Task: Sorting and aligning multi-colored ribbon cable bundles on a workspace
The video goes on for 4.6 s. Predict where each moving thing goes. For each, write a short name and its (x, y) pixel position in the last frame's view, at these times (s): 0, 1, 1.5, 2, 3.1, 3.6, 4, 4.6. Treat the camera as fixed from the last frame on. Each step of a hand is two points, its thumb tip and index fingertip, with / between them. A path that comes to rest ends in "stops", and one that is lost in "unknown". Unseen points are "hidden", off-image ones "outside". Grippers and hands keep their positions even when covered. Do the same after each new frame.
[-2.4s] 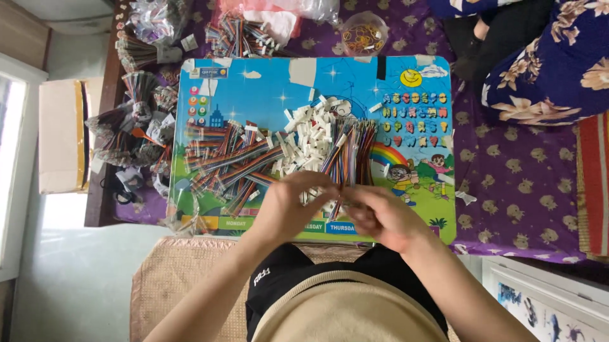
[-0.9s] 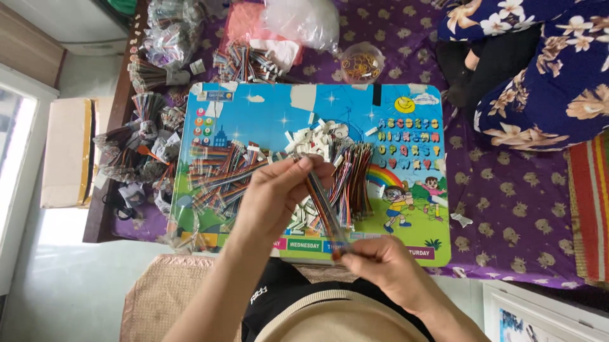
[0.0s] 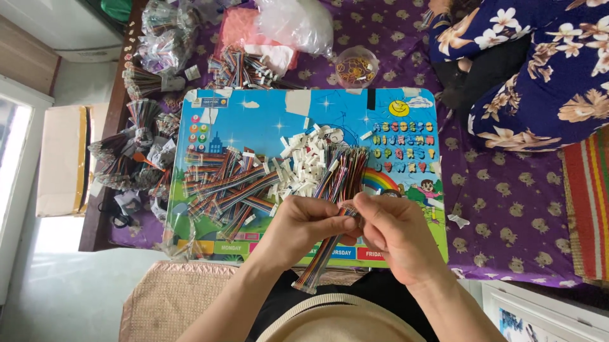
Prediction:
multi-colored ribbon cable: (325, 249) (324, 245) (366, 232) (368, 230) (361, 236) (357, 234) (356, 233) (331, 231)
left hand: (354, 225)/(353, 233) (352, 225)/(358, 228) (204, 326)/(230, 285) unknown
right hand: (361, 199)/(346, 214) (353, 216)/(346, 210) (414, 199)/(405, 198) (417, 200)/(412, 199) (405, 204)/(401, 203) (401, 206)/(398, 204) (398, 202)/(394, 199) (371, 203)/(363, 197)

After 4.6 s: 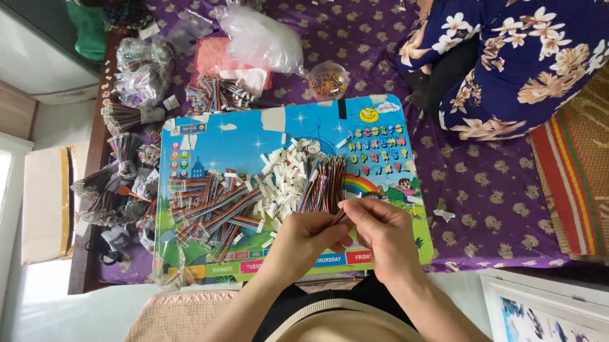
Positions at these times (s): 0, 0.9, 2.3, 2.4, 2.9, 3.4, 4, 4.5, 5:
multi-colored ribbon cable: (314, 242) (292, 254) (272, 269) (271, 268) (275, 270) (270, 263) (277, 245) (272, 242) (275, 240)
left hand: (347, 228)/(351, 235) (317, 231)/(324, 239) (319, 252)/(319, 262) (318, 252)/(318, 261) (322, 256)/(324, 258) (321, 248)/(319, 256) (315, 241)/(308, 259) (315, 230)/(309, 227) (317, 232)/(313, 230)
right hand: (348, 211)/(341, 205) (336, 220)/(325, 199) (337, 244)/(329, 238) (336, 243)/(328, 238) (334, 244)/(330, 240) (324, 239)/(322, 239) (322, 239)/(322, 240) (329, 225)/(325, 223) (330, 226)/(327, 224)

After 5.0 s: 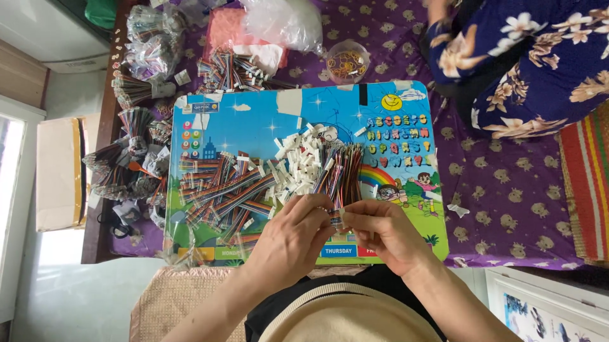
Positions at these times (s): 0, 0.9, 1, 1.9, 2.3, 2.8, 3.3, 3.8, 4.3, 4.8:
multi-colored ribbon cable: (290, 233) (236, 194) stops
multi-colored ribbon cable: hidden hidden hidden (304, 166) (304, 171) (303, 216) (308, 234) (308, 235) (305, 237) (300, 237)
left hand: (333, 226)/(329, 223) (311, 221)/(301, 217) (326, 232)/(306, 226) (326, 195)/(320, 207) (307, 161)/(320, 168) (317, 169)/(325, 183) (330, 199)/(338, 210) (337, 199)/(333, 218) (335, 198)/(330, 217) (334, 197)/(327, 218)
right hand: (345, 218)/(341, 216) (346, 227)/(353, 234) (349, 224)/(356, 232) (331, 215)/(334, 226) (333, 215)/(342, 231) (348, 188)/(351, 208) (333, 187)/(328, 197) (346, 176)/(331, 184) (342, 173)/(338, 201) (339, 170)/(341, 205)

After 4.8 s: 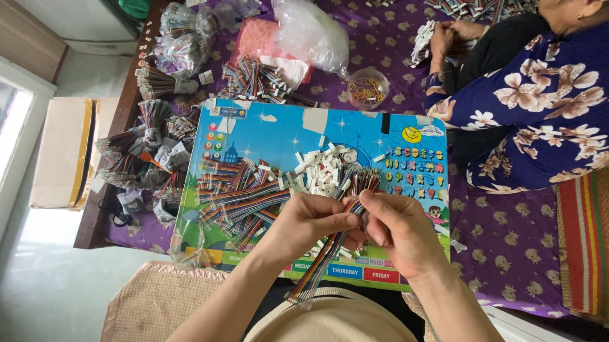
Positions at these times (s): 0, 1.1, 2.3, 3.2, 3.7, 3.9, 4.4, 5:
multi-colored ribbon cable: (326, 253) (322, 254) (295, 250) (286, 247) (282, 245) stops
left hand: (368, 220)/(359, 238) (364, 224)/(359, 239) (334, 238)/(341, 245) (331, 242)/(332, 251) (328, 241)/(326, 251) (326, 241)/(324, 251) (324, 247)/(328, 247) (324, 246)/(328, 245)
right hand: (367, 193)/(365, 227) (354, 198)/(347, 214) (340, 240)/(331, 221) (350, 234)/(340, 226) (344, 235)/(335, 227) (342, 237)/(334, 227) (338, 236)/(330, 233) (339, 238)/(331, 238)

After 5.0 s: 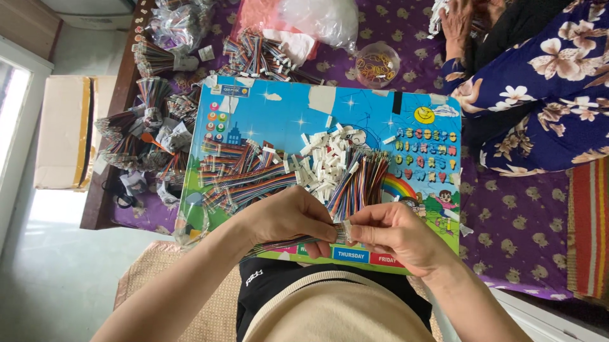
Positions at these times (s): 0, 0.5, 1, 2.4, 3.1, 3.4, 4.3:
multi-colored ribbon cable: (290, 242) (291, 238) (295, 237) (259, 191) (267, 187) stops
multi-colored ribbon cable: hidden hidden hidden hidden (359, 203) (374, 171) (358, 165)
left hand: (335, 238)/(338, 237) (336, 236)/(338, 235) (340, 230)/(340, 235) (293, 177)/(292, 178) (357, 208)/(375, 213) (366, 204)/(365, 209) (366, 211)/(367, 228)
right hand: (350, 230)/(342, 230) (349, 224)/(342, 220) (347, 220)/(342, 218) (372, 190)/(367, 188) (376, 235)/(372, 239) (362, 229)/(357, 238) (364, 225)/(368, 242)

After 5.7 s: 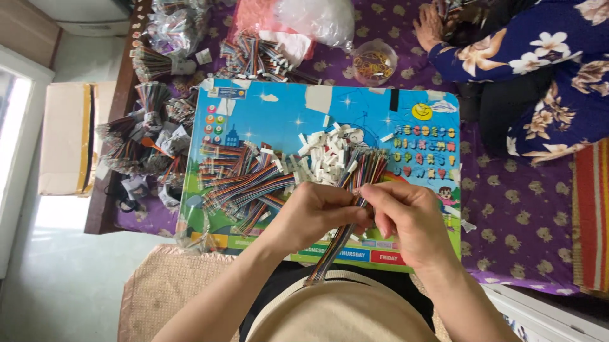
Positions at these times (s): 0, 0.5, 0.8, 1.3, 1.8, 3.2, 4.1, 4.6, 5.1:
multi-colored ribbon cable: (336, 240) (332, 238) (330, 241) (333, 242) (322, 227) (306, 241) (299, 243) stops
left hand: (371, 213)/(366, 220) (362, 207)/(361, 216) (361, 210)/(357, 222) (372, 213)/(366, 224) (353, 199)/(357, 202) (344, 234)/(349, 239) (342, 238)/(343, 244) (342, 240)/(338, 250) (342, 241)/(339, 251)
right hand: (367, 188)/(360, 204) (367, 188)/(362, 204) (365, 188)/(357, 212) (362, 186)/(353, 195) (368, 185)/(358, 181) (353, 233)/(343, 227) (364, 229)/(351, 218) (358, 235)/(348, 225) (357, 239)/(349, 227)

